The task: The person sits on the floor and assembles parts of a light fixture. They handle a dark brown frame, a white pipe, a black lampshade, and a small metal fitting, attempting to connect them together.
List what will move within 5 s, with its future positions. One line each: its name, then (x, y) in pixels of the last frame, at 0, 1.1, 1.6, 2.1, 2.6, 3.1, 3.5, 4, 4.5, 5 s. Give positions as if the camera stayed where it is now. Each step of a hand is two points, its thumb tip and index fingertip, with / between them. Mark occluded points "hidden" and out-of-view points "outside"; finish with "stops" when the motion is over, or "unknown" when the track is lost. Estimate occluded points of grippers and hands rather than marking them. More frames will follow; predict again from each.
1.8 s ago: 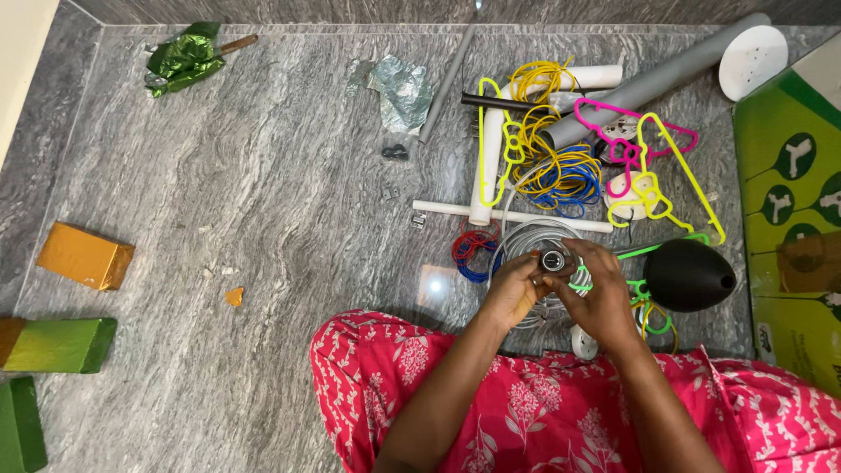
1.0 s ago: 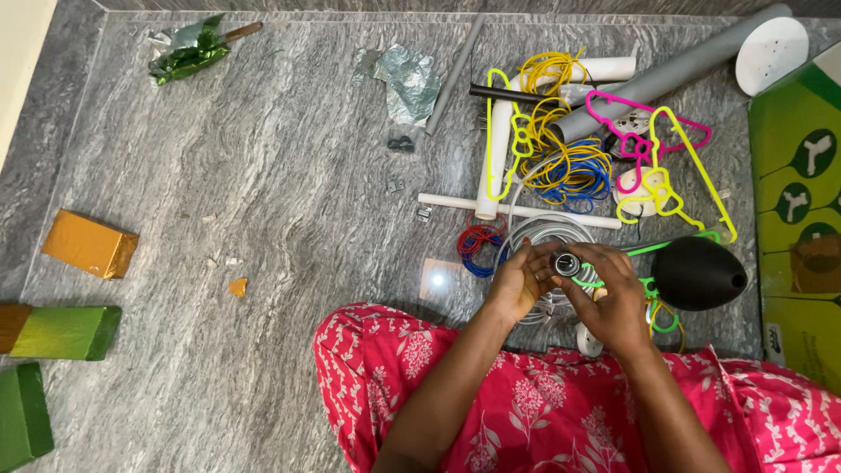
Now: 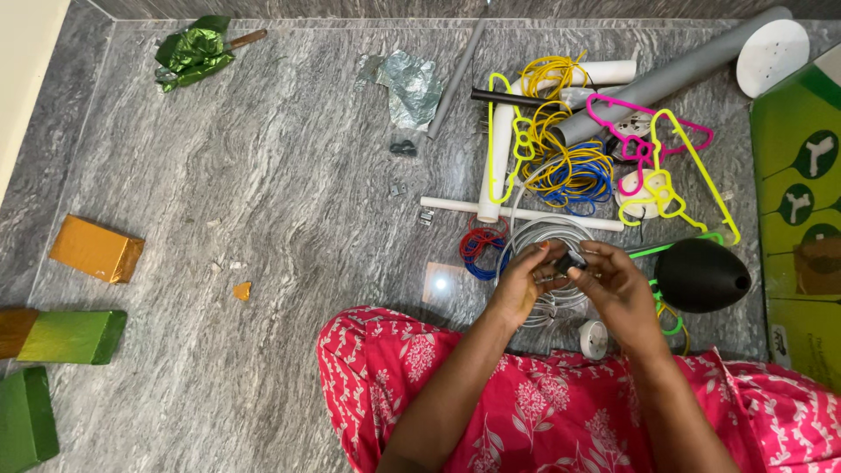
black plastic lamp socket: (566, 264) (553, 253) (552, 271) (483, 225) (526, 240) (548, 251) (555, 261) (558, 262) stops
small metal ring fitting: hidden hidden hidden hidden hidden (585, 249) (556, 261) (558, 261) (561, 258) (565, 255)
left hand: (542, 247)/(558, 246) (560, 260)/(558, 238) (555, 266)/(566, 255) (489, 229)/(488, 208) (516, 232)/(526, 226) (527, 238)/(544, 245) (538, 246)/(560, 251) (540, 248)/(559, 252) (549, 249)/(565, 255) (551, 252)/(567, 246)
right hand: (575, 274)/(582, 247) (587, 256)/(573, 253) (585, 256)/(571, 256) (584, 258)/(584, 249) (547, 265)/(549, 260) (581, 262)/(591, 254) (560, 282)/(578, 244) (554, 288)/(558, 254) stops

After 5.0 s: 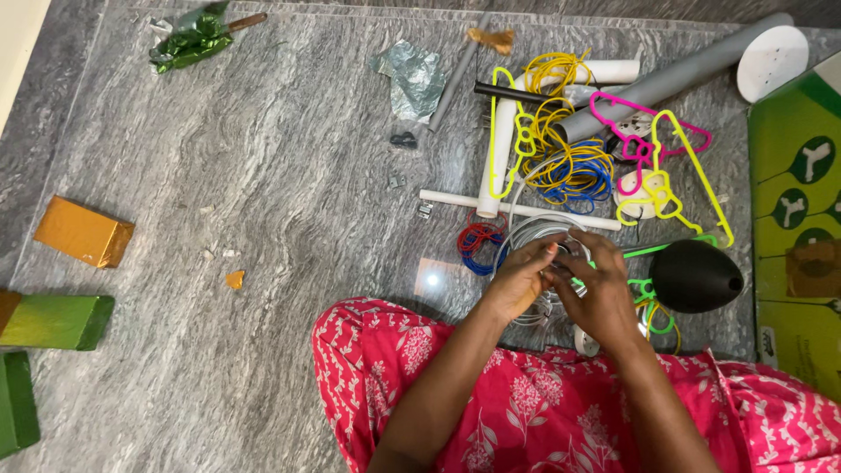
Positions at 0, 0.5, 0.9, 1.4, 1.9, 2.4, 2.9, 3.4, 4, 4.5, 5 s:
black plastic lamp socket: (561, 256) (560, 255) (545, 247) (559, 258) (556, 257) (560, 264) (550, 254) (558, 264) (565, 273) (528, 244) (549, 261)
small metal ring fitting: (562, 250) (553, 248) (546, 246) (554, 255) (558, 259) (561, 264) (550, 251) (559, 263) (568, 263) (574, 264) (587, 249)
left hand: (548, 247)/(563, 241) (554, 254)/(563, 240) (540, 243)/(547, 234) (550, 254)/(558, 246) (534, 241)/(558, 250) (544, 248)/(557, 250) (535, 237)/(545, 244) (567, 279)/(567, 239) (582, 286)/(568, 224) (519, 229)/(532, 233) (536, 245)/(545, 247)
right hand: (554, 277)/(557, 252) (555, 276)/(564, 248) (553, 275)/(562, 247) (553, 274)/(565, 241) (553, 275)/(567, 244) (554, 278)/(563, 241) (549, 279)/(561, 249) (594, 246)/(562, 246) (584, 249)/(558, 250) (588, 252)/(569, 248) (592, 251)/(593, 250)

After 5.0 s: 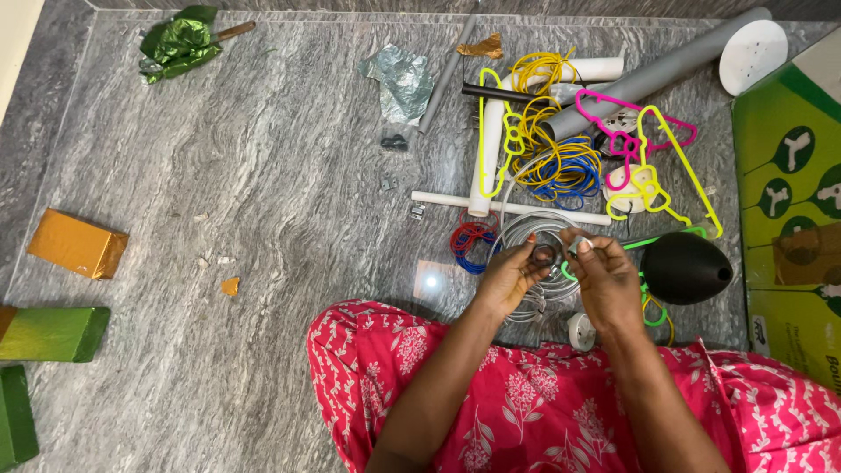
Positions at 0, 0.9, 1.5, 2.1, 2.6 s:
small metal ring fitting: (578, 244) (550, 257) (544, 253) hidden hidden
left hand: (528, 242)/(537, 244) (532, 240)/(550, 242) (527, 236)/(543, 243) (530, 239)/(534, 237) (548, 257)/(548, 231)
right hand: (582, 246)/(584, 245) (532, 276)/(552, 239) (540, 272)/(552, 247) (543, 272)/(546, 252) (565, 257)/(553, 255)

